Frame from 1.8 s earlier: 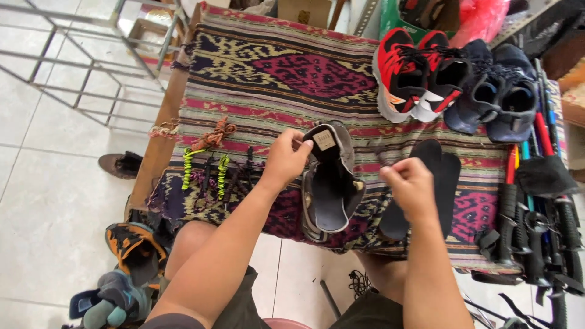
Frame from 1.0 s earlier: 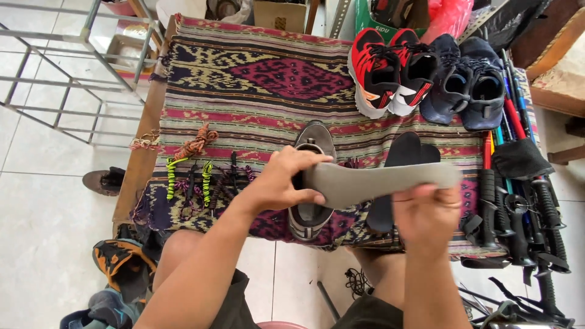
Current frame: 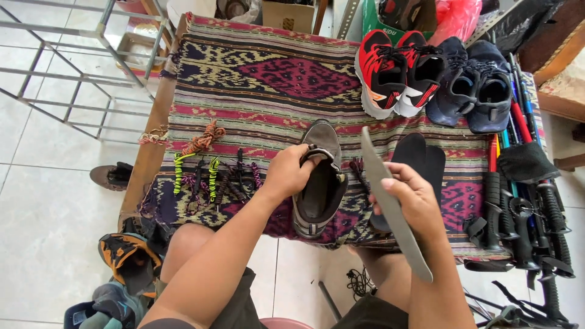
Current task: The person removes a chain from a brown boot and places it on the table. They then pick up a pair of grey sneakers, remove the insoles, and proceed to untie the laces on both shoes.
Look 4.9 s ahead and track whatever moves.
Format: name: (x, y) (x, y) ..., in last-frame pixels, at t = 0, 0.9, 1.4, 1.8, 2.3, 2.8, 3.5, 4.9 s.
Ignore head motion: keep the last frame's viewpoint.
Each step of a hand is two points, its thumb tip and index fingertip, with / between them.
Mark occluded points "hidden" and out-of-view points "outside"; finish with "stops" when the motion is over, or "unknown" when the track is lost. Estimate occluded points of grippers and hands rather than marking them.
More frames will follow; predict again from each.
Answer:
dark brown shoelace: (357, 171) (357, 171) (357, 171) (357, 171) (357, 171) (357, 171) (355, 158) hidden
left hand: (319, 159)/(316, 147) (312, 167)/(306, 164) (315, 165)/(306, 165) (312, 162)/(301, 162) (313, 165)/(303, 166) (315, 172)/(313, 165) (314, 194)/(312, 184) outside
right hand: (386, 182)/(379, 165) (307, 187)/(312, 183) (307, 197)/(310, 188) (315, 204)/(311, 188) (321, 207)/(321, 206) (316, 205)/(314, 206) (360, 175)/(357, 164) unknown

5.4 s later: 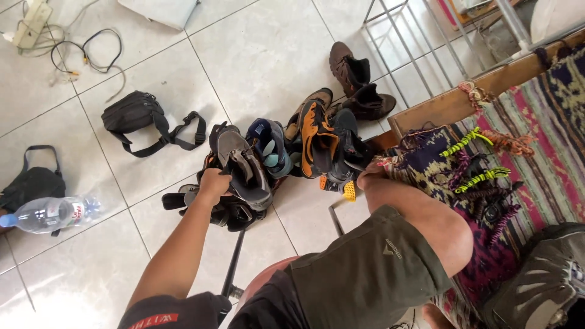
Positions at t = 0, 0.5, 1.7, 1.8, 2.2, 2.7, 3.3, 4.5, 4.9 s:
grey-brown hiking boot: (241, 166) (294, 122) (534, 247) (534, 247) (536, 250) (549, 253) (546, 249) outside (574, 268)
grey and black insole: hidden (287, 191) outside outside outside outside outside outside outside
left hand: (230, 175)/(225, 174) (272, 141)/(270, 134) (506, 258)/(526, 244) (521, 256)/(526, 248) outside outside outside outside outside

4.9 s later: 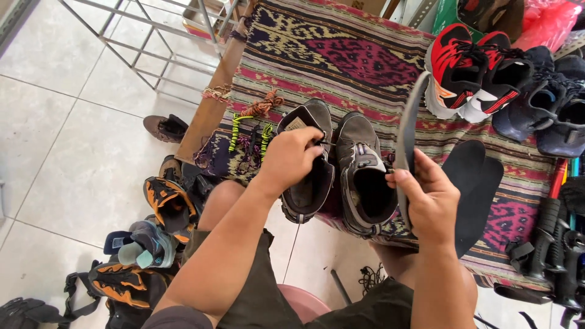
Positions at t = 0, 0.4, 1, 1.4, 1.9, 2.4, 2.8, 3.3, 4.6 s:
grey-brown hiking boot: (308, 163) (308, 162) (302, 165) (298, 165) (311, 161) (309, 160) (335, 121) (339, 82) (332, 82)
grey and black insole: (408, 146) (398, 156) (360, 207) (311, 182) hidden hidden hidden hidden hidden
dark brown shoelace: (392, 160) (392, 160) (392, 160) hidden hidden hidden hidden (393, 166) (413, 134)
dark brown shoelace: (327, 143) (296, 135) (245, 122) hidden hidden hidden hidden hidden (371, 105)
left hand: (324, 152)/(324, 139) (315, 137)/(315, 135) (240, 91)/(242, 82) (295, 127)/(298, 127) (296, 134)/(299, 133) (302, 177)/(296, 170) (318, 123)/(327, 117) (333, 62)/(340, 42) (395, 155)/(399, 146)
right hand: (397, 175)/(412, 152) (391, 189)/(408, 159) (368, 218)/(363, 197) (317, 195)/(326, 201) (310, 163)/(312, 160) (376, 172)/(384, 152) (382, 190)/(384, 177) (384, 185)/(393, 180) (396, 154)/(399, 150)

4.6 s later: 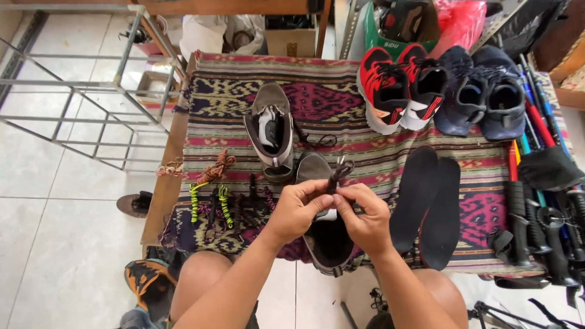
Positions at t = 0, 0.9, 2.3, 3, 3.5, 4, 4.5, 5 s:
dark brown shoelace: (339, 175) (338, 188) (335, 184) (331, 190) (326, 205) outside outside outside
left hand: (335, 195)/(337, 185) (331, 196)/(333, 192) (326, 194)/(326, 187) (313, 190)/(316, 186) (308, 220)/(308, 213) outside/(332, 318) (297, 328)/(295, 316) outside/(316, 326)
right hand: (334, 195)/(335, 191) (341, 193)/(343, 190) (374, 194)/(373, 196) (408, 180)/(408, 172) (461, 202)/(464, 195) outside/(342, 312) outside outside

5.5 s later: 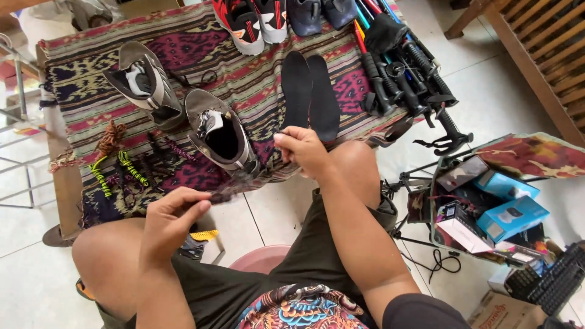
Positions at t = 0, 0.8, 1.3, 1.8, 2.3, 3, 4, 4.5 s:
grey-brown hiking boot: (219, 133) (219, 133) (219, 133) (219, 133) (219, 133) (220, 141) (237, 153) (239, 155)
dark brown shoelace: (238, 186) (212, 196) (214, 200) (240, 201) (220, 153) (235, 82) (208, 114) (218, 117)
left hand: (209, 202)/(205, 194) (205, 194)/(195, 187) (195, 195)/(194, 192) (235, 197)/(231, 183) (114, 188)/(129, 195) (202, 144)/(196, 133) (210, 123)/(204, 118) (211, 118)/(207, 123)
right hand: (277, 142)/(277, 147) (216, 193)/(213, 193) (240, 211)/(248, 215) (231, 191)/(235, 200) (310, 120)/(310, 125) (253, 82)/(247, 70) (207, 107)/(208, 106) (221, 114)/(221, 113)

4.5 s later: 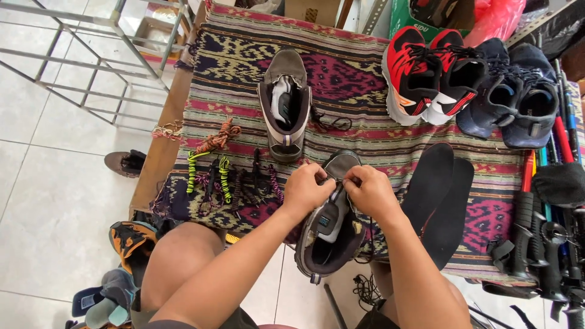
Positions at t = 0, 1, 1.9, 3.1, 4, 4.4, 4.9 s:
grey-brown hiking boot: (329, 219) (331, 221) (330, 220) (330, 225) (334, 225) (331, 216) (335, 235)
dark brown shoelace: (340, 185) (337, 189) (334, 185) (333, 184) (395, 194) (340, 192) (367, 208)
left hand: (334, 183)/(324, 181) (337, 194)/(325, 179) (330, 181)/(326, 184) (331, 178)/(327, 182) (375, 200)/(380, 201) (323, 173)/(334, 193) (364, 210)/(370, 197)
right hand: (345, 183)/(345, 181) (340, 184)/(342, 184) (337, 187)/(338, 183) (336, 184)/(341, 182) (435, 204)/(432, 207) (351, 192)/(356, 185) (379, 213)/(371, 199)

